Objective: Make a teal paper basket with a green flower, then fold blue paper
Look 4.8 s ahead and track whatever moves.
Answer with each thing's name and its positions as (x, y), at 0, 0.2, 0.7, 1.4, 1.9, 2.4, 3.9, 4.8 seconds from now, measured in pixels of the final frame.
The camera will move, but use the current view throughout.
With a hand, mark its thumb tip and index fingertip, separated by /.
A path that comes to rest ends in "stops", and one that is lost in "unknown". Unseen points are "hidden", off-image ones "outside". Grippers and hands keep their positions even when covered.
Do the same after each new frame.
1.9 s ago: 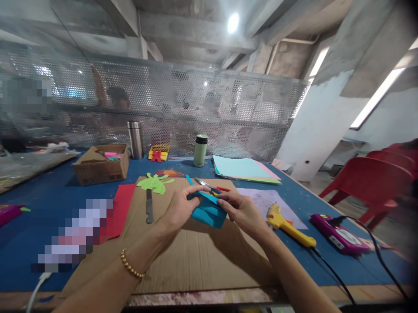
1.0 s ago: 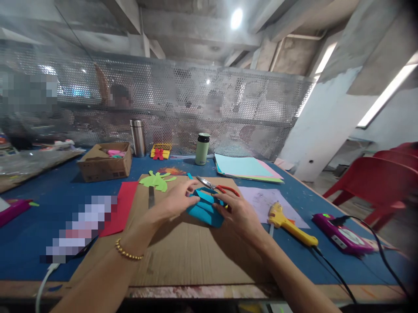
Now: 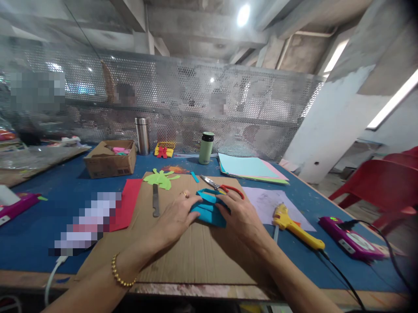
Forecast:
left hand: (199, 211)/(205, 203) (199, 210)/(203, 205) (195, 211)/(197, 206) (194, 211)/(199, 208) (196, 212)/(199, 210) (195, 212)/(199, 210) (197, 211)/(206, 195) (203, 218)/(205, 196)
right hand: (219, 203)/(215, 200) (219, 203)/(214, 202) (218, 204)/(214, 202) (217, 203)/(215, 204) (218, 204)/(216, 203) (218, 207)/(215, 208) (228, 211)/(214, 194) (228, 203)/(220, 197)

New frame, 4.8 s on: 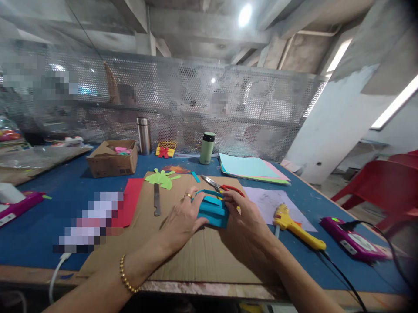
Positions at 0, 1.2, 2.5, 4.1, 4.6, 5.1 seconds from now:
left hand: (204, 217)/(206, 196) (201, 219)/(208, 211) (202, 214)/(207, 206) (210, 205)/(207, 198) (208, 202)/(207, 201) (212, 209)/(206, 192)
right hand: (228, 202)/(221, 196) (224, 203)/(221, 205) (224, 210)/(221, 211) unknown

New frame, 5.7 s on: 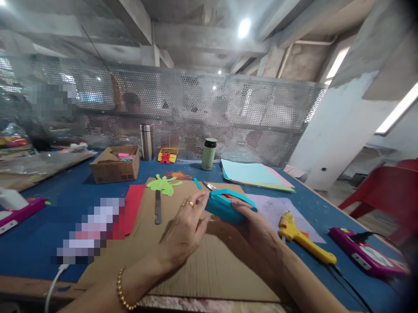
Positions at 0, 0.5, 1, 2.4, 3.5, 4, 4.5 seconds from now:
teal paper basket: (227, 207) (226, 208) (213, 210) (207, 221) (211, 229) (206, 221) (207, 209)
left hand: (204, 217)/(212, 192) (200, 206)/(208, 192) (205, 204)/(208, 204) (199, 206)/(207, 204) (201, 209)/(207, 209) (197, 205)/(197, 210) (193, 198)/(191, 201)
right hand: (233, 201)/(227, 196) (231, 203)/(226, 197) (228, 210)/(220, 200) (234, 220)/(228, 224) (231, 225)/(222, 224) (231, 218)/(229, 221) (228, 209)/(217, 212)

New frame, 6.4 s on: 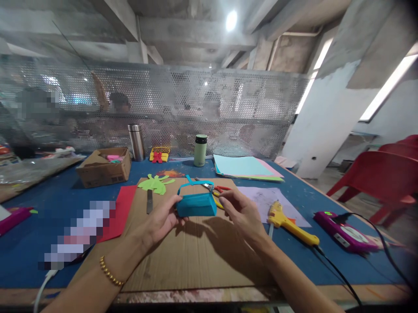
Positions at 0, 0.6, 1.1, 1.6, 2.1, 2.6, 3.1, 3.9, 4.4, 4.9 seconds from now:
right hand: (219, 198)/(218, 202) (218, 206)/(220, 210) (220, 203)/(220, 207) (220, 202)/(222, 202) (221, 202)/(221, 208) (224, 198)/(221, 207) (219, 207)/(219, 210) (216, 212)/(217, 216) (216, 215)/(220, 215) (217, 209)/(222, 211)

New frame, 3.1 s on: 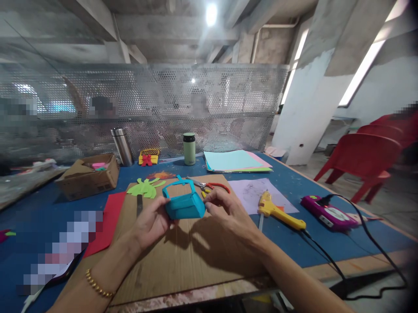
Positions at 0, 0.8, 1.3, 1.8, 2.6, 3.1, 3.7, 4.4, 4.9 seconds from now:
right hand: (207, 204)/(208, 207) (204, 210)/(205, 213) (205, 213)/(208, 212) (205, 206)/(210, 208) (199, 213)/(204, 208) (200, 207)/(204, 210) (201, 210)/(207, 216) (205, 204)/(215, 217) (201, 205)/(206, 212)

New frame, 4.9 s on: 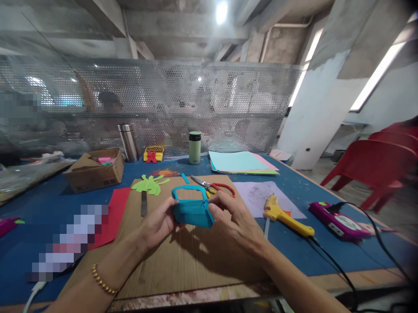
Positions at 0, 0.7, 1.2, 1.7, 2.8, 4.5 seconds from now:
teal paper basket: (193, 210) (193, 209) (189, 202) (189, 199) (183, 196) (193, 201)
left hand: (181, 201)/(183, 200) (181, 201)/(182, 200) (176, 197)/(178, 197) (177, 191)/(180, 196) (179, 197)/(182, 187) (187, 202)/(185, 196)
right hand: (208, 206)/(212, 213) (210, 202)/(217, 213) (208, 201)/(209, 210) (199, 203)/(198, 190) (187, 203)/(184, 190) (196, 189)/(194, 188)

